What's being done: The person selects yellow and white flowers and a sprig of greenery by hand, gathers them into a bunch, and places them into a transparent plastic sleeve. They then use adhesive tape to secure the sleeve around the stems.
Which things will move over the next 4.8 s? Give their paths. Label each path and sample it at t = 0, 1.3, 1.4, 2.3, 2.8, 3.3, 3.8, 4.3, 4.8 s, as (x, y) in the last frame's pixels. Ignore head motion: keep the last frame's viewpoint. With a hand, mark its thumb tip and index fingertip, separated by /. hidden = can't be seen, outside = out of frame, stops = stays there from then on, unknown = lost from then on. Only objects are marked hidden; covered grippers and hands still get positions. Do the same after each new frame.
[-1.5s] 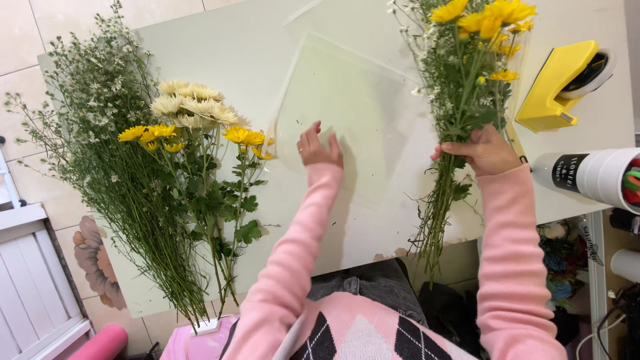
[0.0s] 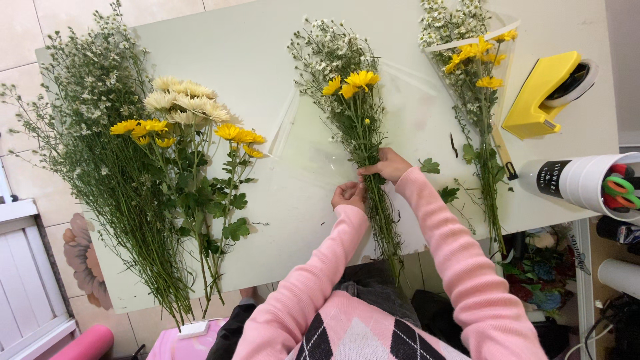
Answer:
clear plastic sleeve with white rim: (358, 122) (350, 117) (350, 117) (359, 114) (360, 114) (359, 113) (360, 115) (344, 113) (345, 113)
left hand: (364, 183)/(355, 185) (355, 186)/(336, 169) (355, 186)/(336, 169) (374, 182)/(351, 159) (372, 183)/(356, 159) stops
right hand: (357, 173)/(360, 160) (350, 165)/(366, 144) (348, 162)/(364, 142) (352, 162)/(367, 148) (411, 121)/(416, 119) (397, 119)/(412, 96) (422, 109)/(404, 103) (357, 111)/(361, 111) (350, 108)/(346, 48)

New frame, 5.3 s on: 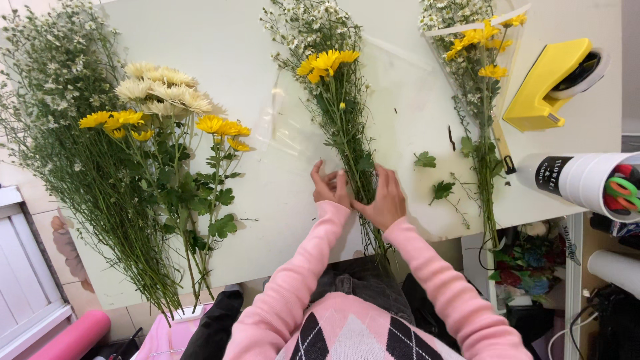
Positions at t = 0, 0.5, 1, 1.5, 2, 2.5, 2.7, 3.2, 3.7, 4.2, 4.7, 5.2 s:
bunch of yellow and small white flowers: (345, 120) (350, 125) (353, 131) (355, 130) (354, 128) (351, 128) stops
clear plastic sleeve with white rim: (342, 108) (340, 112) (343, 114) (359, 114) (359, 113) (358, 112) (358, 110) (351, 109) (341, 110) stops
left hand: (342, 172)/(321, 161) (336, 174)/(324, 165) (340, 176)/(329, 166) (351, 178)/(346, 153) (362, 168)/(350, 149) (360, 167)/(351, 149) (360, 167)/(350, 148) (360, 167)/(349, 148) (360, 168)/(349, 146) (361, 168)/(350, 146) (361, 169)/(350, 146) (373, 143)/(354, 140)
right hand: (350, 199)/(375, 164) (366, 189)/(376, 175) (361, 200)/(372, 191) (362, 195)/(368, 181) (375, 190)/(373, 169) (397, 114)/(413, 101) (403, 100)/(443, 71) (387, 87)/(399, 91) (349, 90)/(349, 93) (335, 85)/(334, 69) (335, 76)/(335, 66) (336, 72)/(336, 67)

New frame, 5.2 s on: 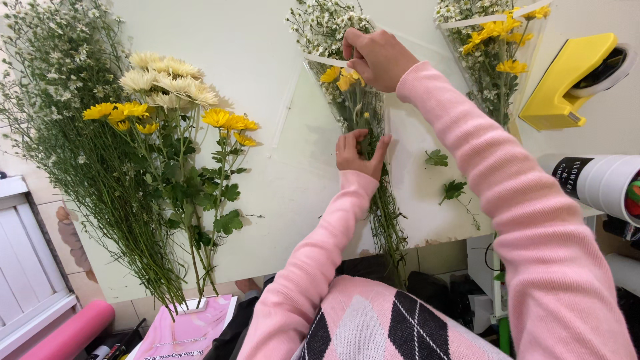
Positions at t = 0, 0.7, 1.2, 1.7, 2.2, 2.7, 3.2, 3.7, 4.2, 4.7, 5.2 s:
bunch of yellow and small white flowers: (361, 121) (367, 113) (368, 113) (369, 120) (369, 117) (371, 115) (371, 112) (370, 110) (365, 111) (363, 107) (361, 107)
clear plastic sleeve with white rim: (355, 103) (361, 99) (363, 99) (362, 101) (361, 97) (362, 95) (363, 91) (364, 88) (359, 90) stops
left hand: (387, 138)/(367, 135) (366, 121)/(368, 132) (372, 122)/(368, 131) (373, 149)/(359, 146) (383, 183)/(364, 163) (397, 162)/(371, 158) (404, 166)/(366, 160) (375, 169)/(367, 162) (377, 170)/(370, 176) (361, 168)/(361, 164) (370, 171)/(350, 158)
right hand: (351, 63)/(351, 58) (357, 56)/(361, 52) (355, 68)/(358, 61) (352, 67)/(355, 62) (352, 58)/(356, 58) (353, 61)/(357, 52) (352, 56)/(356, 50) (359, 50)/(363, 44) (364, 55)/(367, 48) (362, 48)/(369, 40) (362, 48)/(366, 41)

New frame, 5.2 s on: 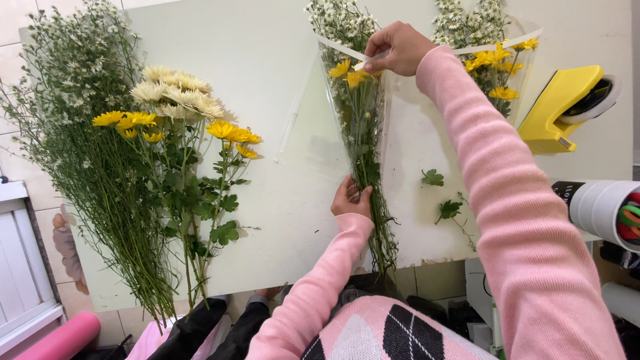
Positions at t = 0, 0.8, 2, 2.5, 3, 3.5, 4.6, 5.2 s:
bunch of yellow and small white flowers: (362, 126) (360, 123) (358, 122) (359, 121) (356, 118) (355, 110) (356, 117) (357, 115)
clear plastic sleeve with white rim: (358, 106) (355, 102) (353, 101) (354, 100) (350, 98) (348, 89) (351, 97) (353, 95)
left hand: (369, 187)/(350, 175) (360, 189)/(362, 174) (377, 175)/(360, 158) (378, 176)/(367, 158) (372, 175)/(341, 161) (380, 176)/(359, 170) (371, 182)/(358, 175) (373, 169)/(358, 168)
right hand: (364, 71)/(368, 64) (351, 67)/(358, 61) (341, 64)/(344, 60) (347, 59)/(345, 59) (344, 53)/(346, 53) (346, 42)/(347, 40) (350, 53)/(352, 50) (345, 52)/(347, 46)

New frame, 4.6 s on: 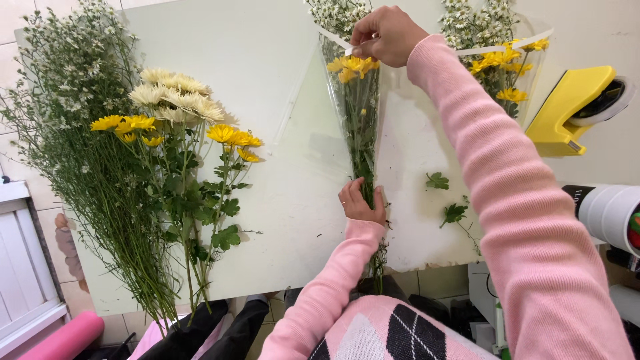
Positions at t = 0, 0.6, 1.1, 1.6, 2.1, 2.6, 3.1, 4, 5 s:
clear plastic sleeve with white rim: (355, 100) (357, 98) (360, 97) (359, 96) (360, 96) (360, 97) (361, 97) (363, 92) (342, 98)
left hand: (375, 187)/(362, 179) (377, 173)/(362, 171) (368, 173)/(359, 170) (374, 168)/(364, 168) (368, 165)/(364, 168) (371, 164)/(364, 170) (371, 165)/(364, 168) (372, 164)/(365, 164) (366, 161)/(373, 162)
right hand: (354, 55)/(355, 52) (349, 54)/(350, 48) (360, 51)/(361, 48) (356, 52)/(357, 51) (357, 54)/(347, 44) (392, 76)/(407, 59) (376, 159)/(380, 147) (368, 169)/(373, 165) (370, 171)/(379, 169)

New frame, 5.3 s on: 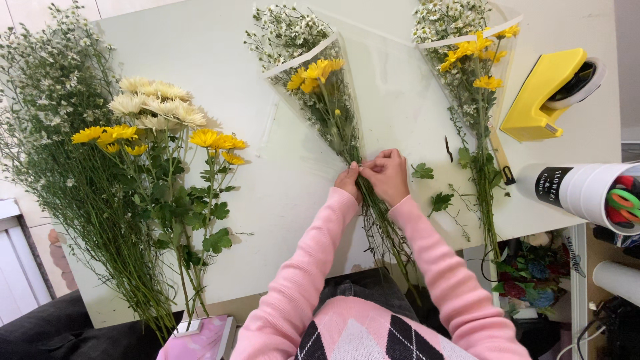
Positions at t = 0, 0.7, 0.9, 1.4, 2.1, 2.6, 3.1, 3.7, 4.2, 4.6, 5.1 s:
strip of clear adhesive tape: hidden hidden hidden hidden hidden hidden hidden hidden (553, 136) (549, 135) (518, 149)
right hand: (361, 171)/(363, 166) (307, 74)/(314, 69) (313, 59)/(328, 66) (313, 63)/(333, 63) (318, 51)/(333, 50) (369, 118)/(369, 121) (585, 127)/(603, 123) (560, 106)/(564, 110) (542, 141)/(543, 144) (542, 136)/(537, 150) (518, 154)/(520, 150)

